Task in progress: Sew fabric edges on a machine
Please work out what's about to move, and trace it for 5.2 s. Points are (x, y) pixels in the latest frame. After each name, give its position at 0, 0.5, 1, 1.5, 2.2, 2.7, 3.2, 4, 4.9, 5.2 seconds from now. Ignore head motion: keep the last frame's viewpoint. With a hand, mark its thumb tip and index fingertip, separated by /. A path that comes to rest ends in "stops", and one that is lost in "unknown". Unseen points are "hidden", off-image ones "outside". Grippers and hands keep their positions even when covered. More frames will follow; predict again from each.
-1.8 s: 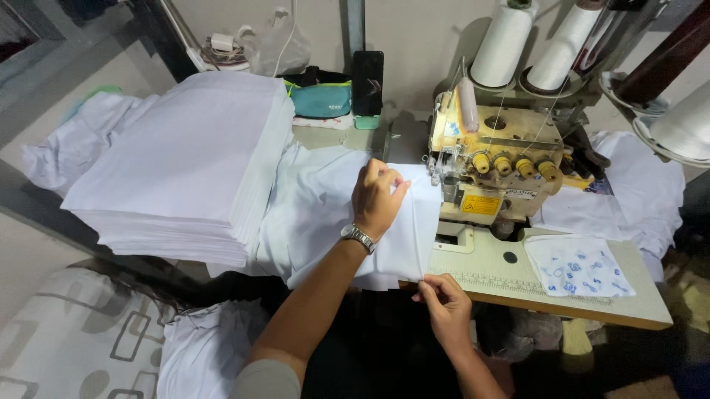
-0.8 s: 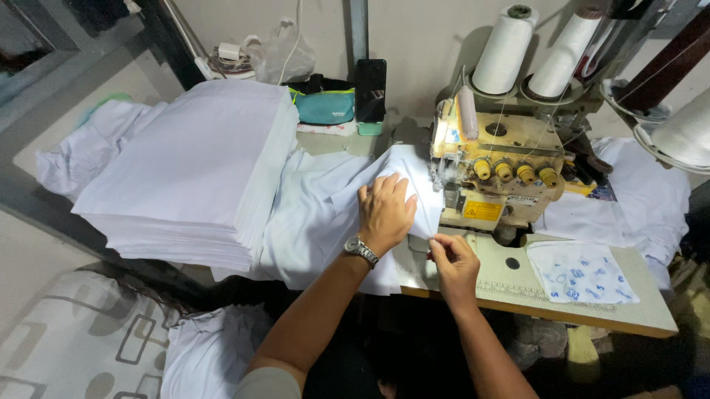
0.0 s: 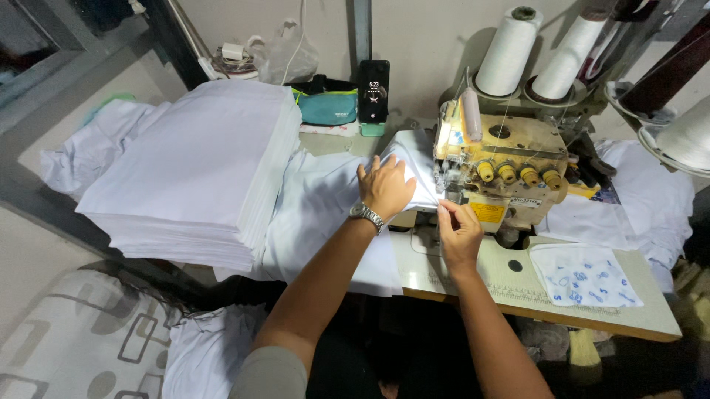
white fabric piece: (388, 183) (384, 184) (389, 191) (377, 208) (428, 239) (401, 252) (357, 346) (367, 274) (396, 261) (395, 259)
left hand: (414, 178)/(402, 164) (409, 169)/(394, 160) (401, 165)/(392, 170) (373, 173)/(360, 162) (414, 246)/(410, 235) (383, 217)/(383, 224) (382, 292)/(421, 277) (288, 205)/(294, 179) (418, 223)/(415, 194) (416, 221)/(414, 193)
right hand: (441, 209)/(440, 202) (439, 235)/(438, 225) (413, 259)/(415, 260) (421, 252)/(425, 236) (456, 213)/(457, 205) (426, 268)/(427, 267) (397, 287)/(398, 250) (441, 193)/(443, 193) (430, 255)/(439, 248) (429, 255)/(436, 250)

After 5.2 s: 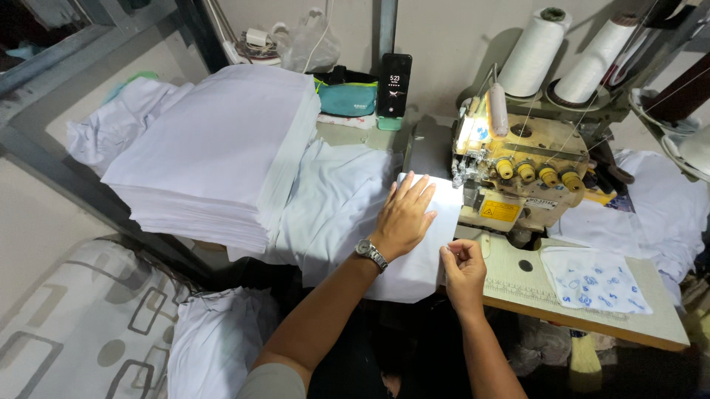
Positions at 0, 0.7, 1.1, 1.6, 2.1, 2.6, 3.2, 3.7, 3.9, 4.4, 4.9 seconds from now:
white fabric piece: (410, 249) (392, 245) (393, 250) (379, 255) (403, 238) stops
left hand: (435, 213)/(435, 185) (417, 348)/(410, 327) (376, 339)/(384, 336) (360, 335)/(365, 329) (388, 254)/(391, 251) (430, 199)/(431, 196) (430, 194)/(429, 194) stops
right hand: (444, 247)/(452, 243) (404, 329)/(398, 328) (411, 336)/(399, 322) (424, 300)/(418, 298) (429, 296)/(425, 290) (428, 287)/(432, 275) (428, 293)/(428, 295) (436, 297)/(433, 296) stops

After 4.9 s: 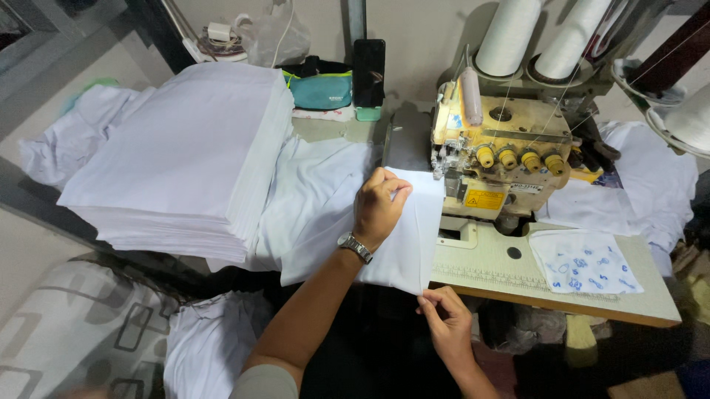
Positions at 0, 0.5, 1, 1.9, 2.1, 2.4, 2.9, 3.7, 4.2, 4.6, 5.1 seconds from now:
white fabric piece: (383, 244) (384, 242) (386, 227) (387, 191) (386, 184) (385, 177) (386, 172) (394, 172) (371, 206) (409, 235) (416, 226)
left hand: (406, 187)/(407, 188) (411, 185)/(398, 183) (417, 183)/(404, 187) (406, 186)/(403, 165) (405, 181)/(402, 160) (405, 171)/(399, 154) (402, 161)/(390, 152) (392, 150)/(386, 155) (369, 181)/(348, 157) (404, 250)/(392, 229) (389, 218)/(383, 214)
right hand: (421, 298)/(418, 297) (423, 291)/(419, 290) (427, 271)/(423, 272) (433, 225)/(435, 221) (435, 215)/(436, 212) (438, 202)/(440, 197) (441, 197)/(443, 183) (416, 249)/(416, 246) (421, 242)/(427, 217) (435, 213)/(436, 209) (458, 197)/(461, 190)

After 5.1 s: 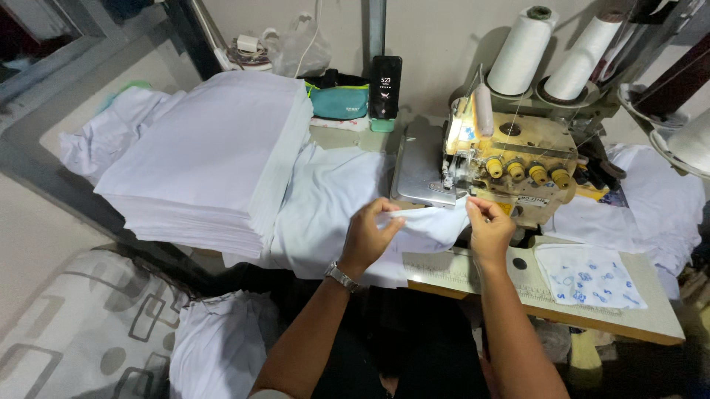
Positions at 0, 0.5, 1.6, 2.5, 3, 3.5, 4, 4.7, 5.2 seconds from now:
white fabric piece: (427, 227) (423, 250) (332, 250) (330, 208) stops
left hand: (402, 219)/(396, 215) (437, 253)/(424, 232) (294, 155)/(291, 139) (216, 220)/(225, 197) (225, 212)/(228, 195) (221, 206)/(223, 195) (216, 202)/(221, 195) (228, 191)/(228, 188) (106, 142)/(105, 139)
right hand: (467, 204)/(471, 197) (424, 251)/(427, 237) (370, 164)/(378, 150) (296, 226)/(291, 217) (223, 203)/(233, 203) (227, 201)/(230, 204) (240, 205)/(240, 190) (258, 226)/(236, 209) (262, 232)/(239, 209)

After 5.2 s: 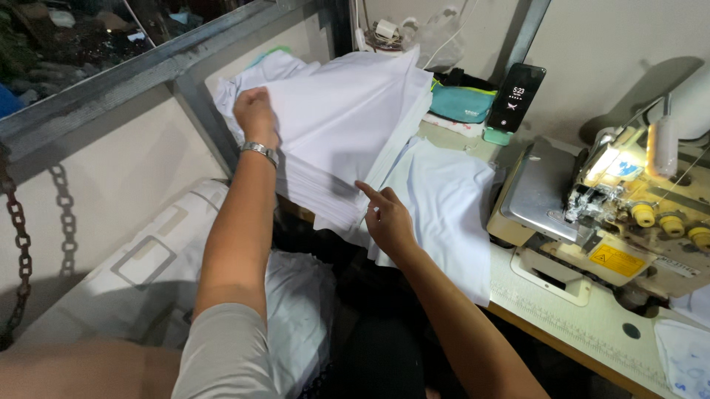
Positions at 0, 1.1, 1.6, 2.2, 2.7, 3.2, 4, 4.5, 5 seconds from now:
white fabric piece: (338, 116) (321, 109) (244, 109) (466, 306) (437, 262) (469, 277) (488, 272) (490, 275) (480, 277)
left hand: (264, 93)/(265, 90) (208, 73)/(209, 73) (296, 26)/(308, 35) (512, 212)/(516, 204) (551, 149)/(549, 145) (574, 216)/(565, 212) (572, 239)/(575, 221) (573, 240)/(573, 194) (456, 245)/(437, 225)
right hand: (373, 210)/(360, 183) (374, 217)/(361, 184) (398, 197)/(399, 173) (475, 280)/(470, 266) (481, 281)/(493, 280) (511, 305)/(521, 318) (525, 316)/(530, 315) (519, 316)/(549, 300) (475, 353)/(473, 343)

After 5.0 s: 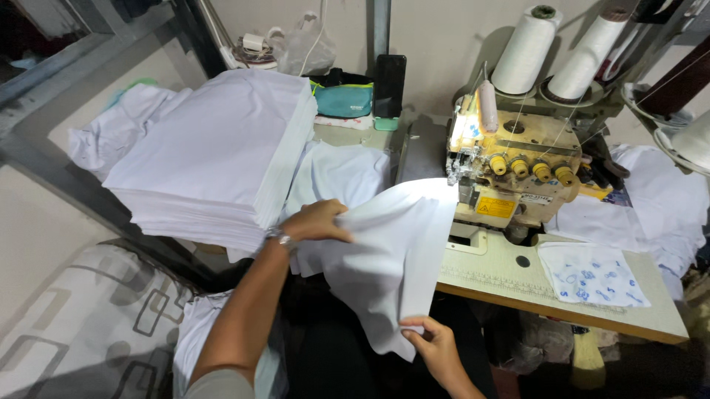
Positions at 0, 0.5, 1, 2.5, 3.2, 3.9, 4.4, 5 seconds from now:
white fabric piece: (394, 260) (375, 272) (380, 247) (399, 241) (396, 242) (398, 234) (396, 217) (397, 196)
left hand: (354, 240)/(334, 226) (326, 194)/(322, 175) (387, 346)/(387, 342) (422, 193)/(420, 191) (421, 193)/(419, 191) (426, 183)/(417, 185) (431, 186)/(421, 190) (429, 185)/(425, 169)
right hand: (404, 333)/(400, 324) (397, 332)/(391, 326) (400, 336)/(390, 325) (431, 294)/(429, 291) (430, 297)/(428, 295) (437, 282)/(435, 281) (440, 258)/(440, 258) (446, 229)/(446, 226)

